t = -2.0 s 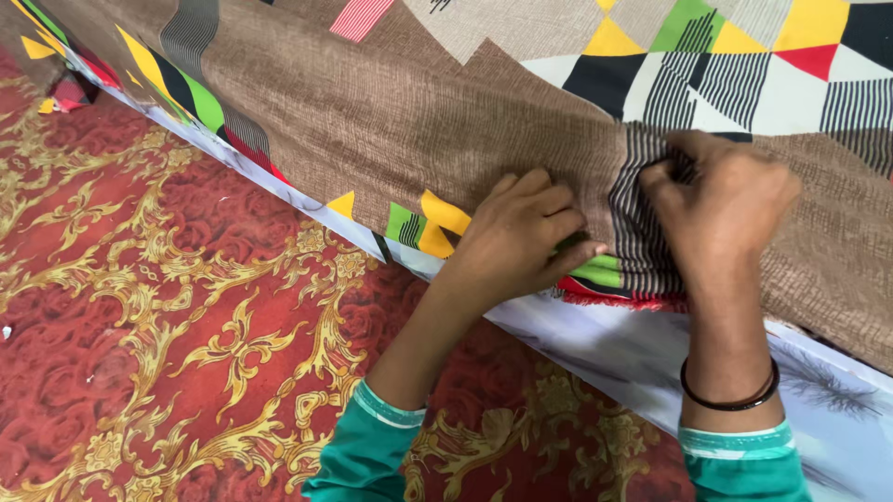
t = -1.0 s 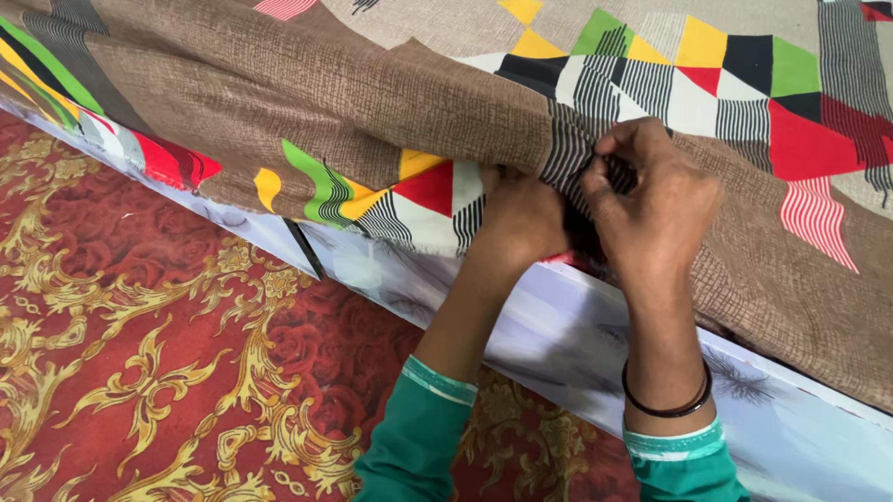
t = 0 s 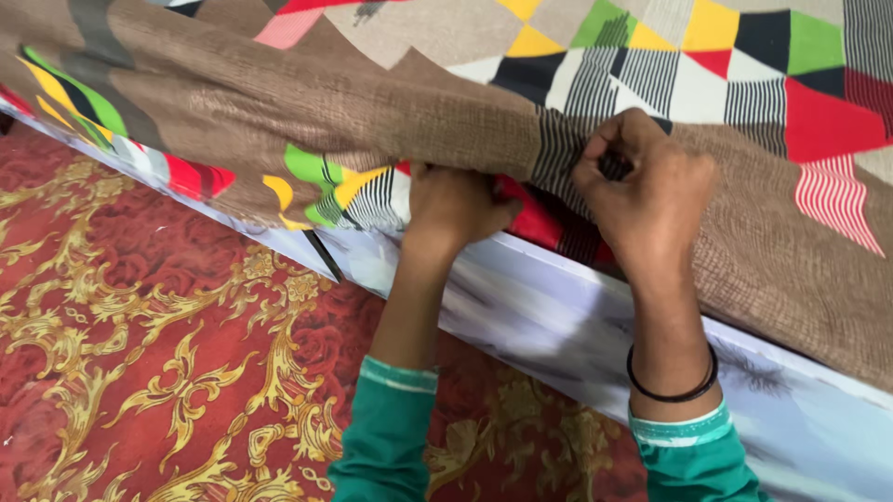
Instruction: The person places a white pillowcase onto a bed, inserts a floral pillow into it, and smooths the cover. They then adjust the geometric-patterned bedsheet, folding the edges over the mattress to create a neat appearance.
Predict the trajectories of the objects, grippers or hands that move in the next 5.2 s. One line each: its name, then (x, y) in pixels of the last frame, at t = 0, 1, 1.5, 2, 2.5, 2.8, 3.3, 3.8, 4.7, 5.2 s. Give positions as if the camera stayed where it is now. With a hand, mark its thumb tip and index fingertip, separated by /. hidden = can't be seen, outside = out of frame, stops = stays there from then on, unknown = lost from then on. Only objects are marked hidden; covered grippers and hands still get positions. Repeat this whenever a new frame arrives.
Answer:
brown geometric-patterned bedsheet: (502, 112) (488, 125) (498, 120) (510, 116) (442, 97) (358, 106) (328, 142) (325, 127) (312, 56) (230, 53)
left hand: (516, 207)/(496, 180) (444, 199)/(445, 184) (481, 178)/(472, 157) (525, 194)/(502, 213) (368, 153)/(357, 149) (246, 150)/(240, 147) (275, 136)/(280, 132) (236, 164)/(240, 155) (295, 126)/(287, 105) (266, 109)/(269, 90)
right hand: (597, 156)/(603, 149) (562, 173)/(564, 170) (483, 304)/(487, 211) (520, 258)/(541, 197) (426, 234)/(442, 164) (381, 189)/(393, 152) (365, 161)/(369, 120) (388, 139)/(379, 124) (307, 136)/(312, 106) (329, 110)/(338, 87)

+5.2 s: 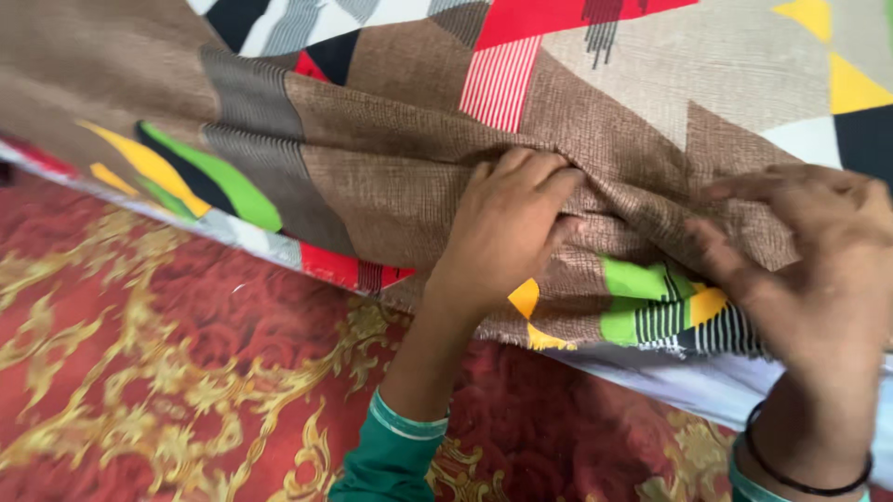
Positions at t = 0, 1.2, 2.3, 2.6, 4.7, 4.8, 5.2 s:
brown geometric-patterned bedsheet: (502, 139) (535, 116) (539, 127) (534, 137) (512, 168) (576, 188) outside
left hand: (570, 219)/(580, 193) (586, 236)/(580, 208) (568, 230)/(559, 217) (585, 244)/(551, 238) (701, 245)/(678, 181) (732, 254)/(709, 193) (874, 335)/(835, 291)
right hand: (697, 225)/(726, 197) (698, 216)/(695, 186) (667, 255)/(661, 251) (647, 228)/(654, 195) unknown

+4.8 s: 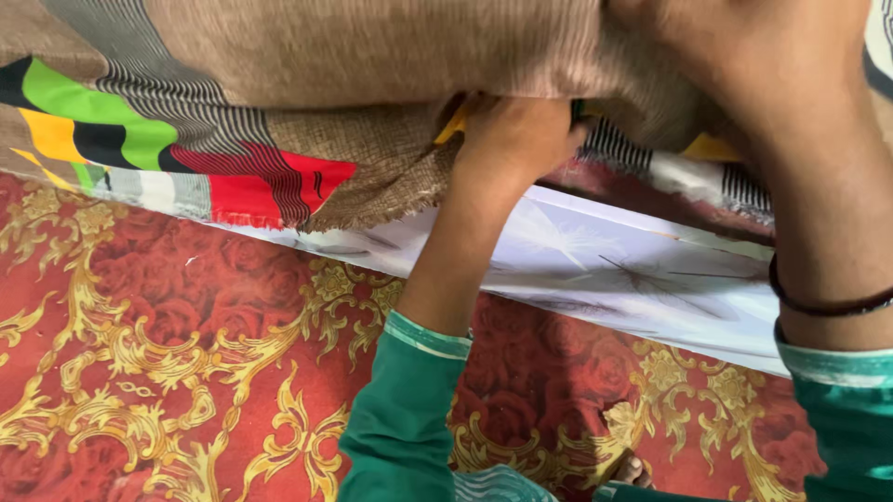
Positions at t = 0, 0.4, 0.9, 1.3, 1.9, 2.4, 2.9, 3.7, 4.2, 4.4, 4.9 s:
brown geometric-patterned bedsheet: (419, 70) (706, 144) (861, 123) outside outside (873, 99) outside (793, 84) (814, 73) (792, 69) (742, 98)
left hand: (586, 138)/(569, 79) (704, 203)/(680, 169) outside (863, 282)/(887, 261) outside (839, 341)/(877, 275) (853, 344)/outside (727, 279)/(678, 213) (767, 304)/(825, 176) (744, 297)/(799, 178) (736, 239)/(790, 166)
right hand: (671, 33)/(686, 1) (884, 276)/outside outside outside outside (873, 361)/(885, 237) outside (769, 327)/(780, 235) (770, 333)/(774, 237) (768, 335)/(769, 239) (745, 326)/(755, 246)

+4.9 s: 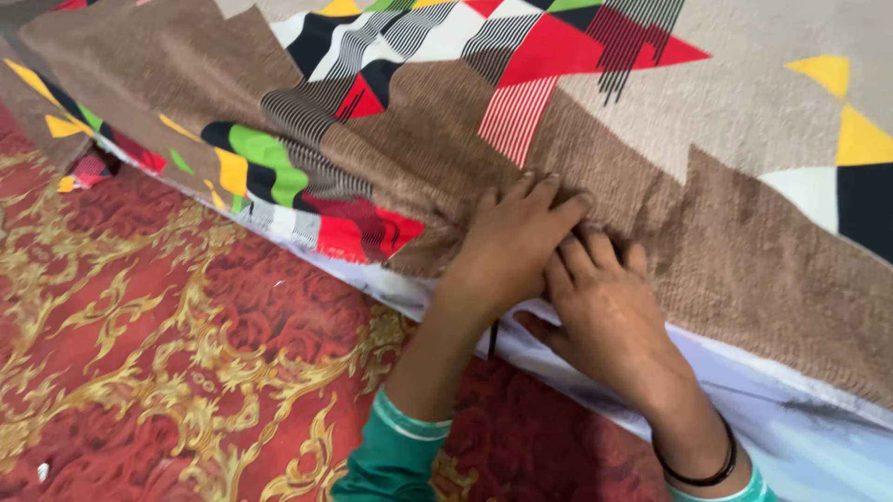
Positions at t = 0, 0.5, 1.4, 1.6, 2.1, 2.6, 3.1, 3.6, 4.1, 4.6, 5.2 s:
brown geometric-patterned bedsheet: (530, 139) (396, 121) (348, 108) (363, 113) (444, 98) (369, 106) (304, 107) (332, 119) (323, 89) (345, 56) (349, 57)
left hand: (552, 257)/(581, 198) (431, 245)/(425, 169) (389, 224)/(384, 165) (366, 203)/(351, 146) (344, 203)/(346, 126) (355, 198)/(345, 167) (326, 180)/(318, 169) (307, 154)/(296, 148) (372, 182)/(374, 154) (453, 187)/(452, 131) (372, 169)/(361, 166)
right hand: (538, 323)/(546, 255) (420, 282)/(423, 196) (397, 237)/(401, 187) (388, 223)/(371, 155) (345, 242)/(340, 175) (324, 240)/(323, 181) (419, 124)/(429, 100) (439, 179)/(441, 155) (439, 90)/(444, 55) (452, 39)/(457, 0) (433, 106)/(438, 81)

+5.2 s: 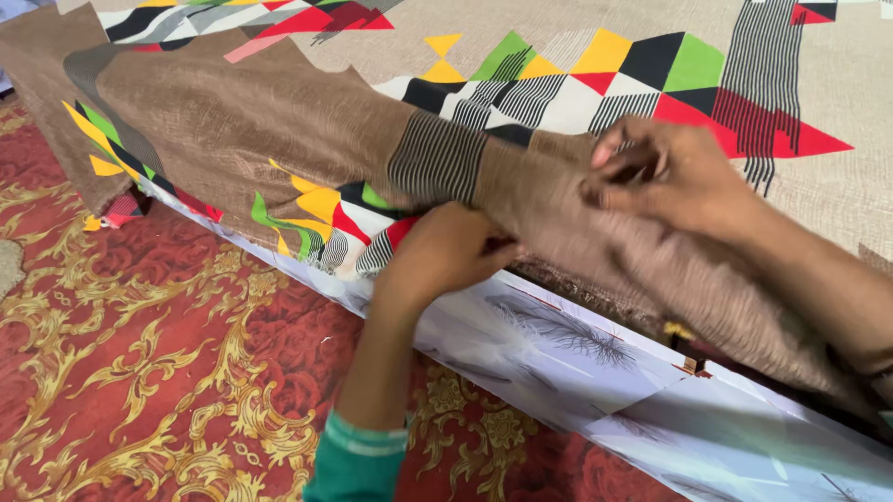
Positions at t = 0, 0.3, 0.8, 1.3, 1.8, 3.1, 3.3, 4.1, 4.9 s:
brown geometric-patterned bedsheet: (502, 139) (501, 151) (495, 142) (453, 158) (445, 141) (456, 139) (461, 139) (453, 139) (446, 147)
left hand: (515, 254)/(494, 247) (451, 238)/(433, 224) (434, 247)/(440, 241) (406, 253)/(402, 237) (405, 254)/(414, 206) (422, 263)/(426, 214) (424, 264)/(424, 214) (418, 245)/(420, 220) (453, 255)/(433, 237)
right hand: (597, 196)/(601, 170) (585, 218)/(568, 190) (530, 359)/(506, 253) (413, 294)/(422, 205) (406, 301)/(411, 233) (440, 306)/(446, 221) (442, 310)/(450, 229) (435, 311)/(449, 227) (462, 230)/(471, 226)

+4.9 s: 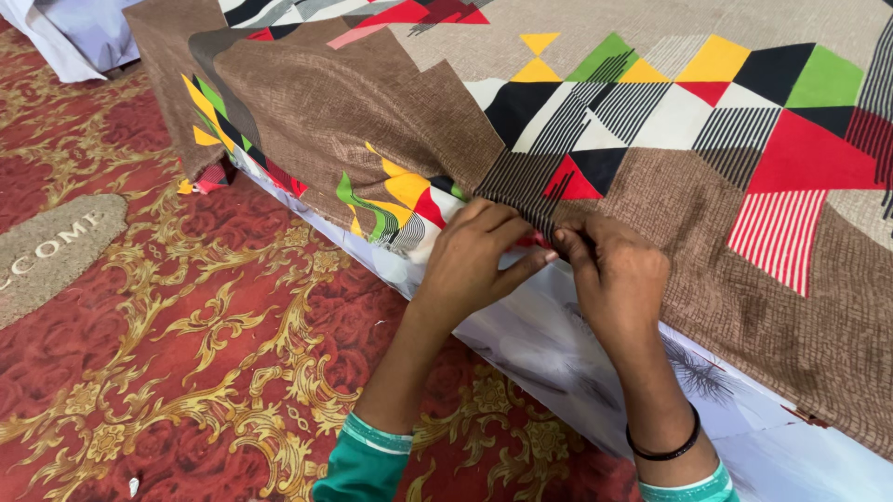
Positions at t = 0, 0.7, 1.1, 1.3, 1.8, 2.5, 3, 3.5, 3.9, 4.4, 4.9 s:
left hand: (551, 257)/(531, 236) (474, 180)/(461, 186) (497, 198)/(486, 204) (460, 187)/(448, 184) (458, 190)/(468, 156) (450, 194)/(435, 152) (457, 178)/(449, 157) (419, 201)/(437, 171) (419, 194)/(420, 186) (450, 207)/(470, 182) (431, 211)/(440, 205)
right hand: (562, 232)/(570, 229) (553, 245)/(564, 242) (542, 249)/(553, 248) (542, 247)/(550, 246) (513, 317)/(509, 233) (515, 342)/(490, 260) (519, 341)/(494, 261) (516, 339)/(490, 258) (515, 329)/(496, 253) (520, 250)/(522, 236) (518, 259)/(518, 255)

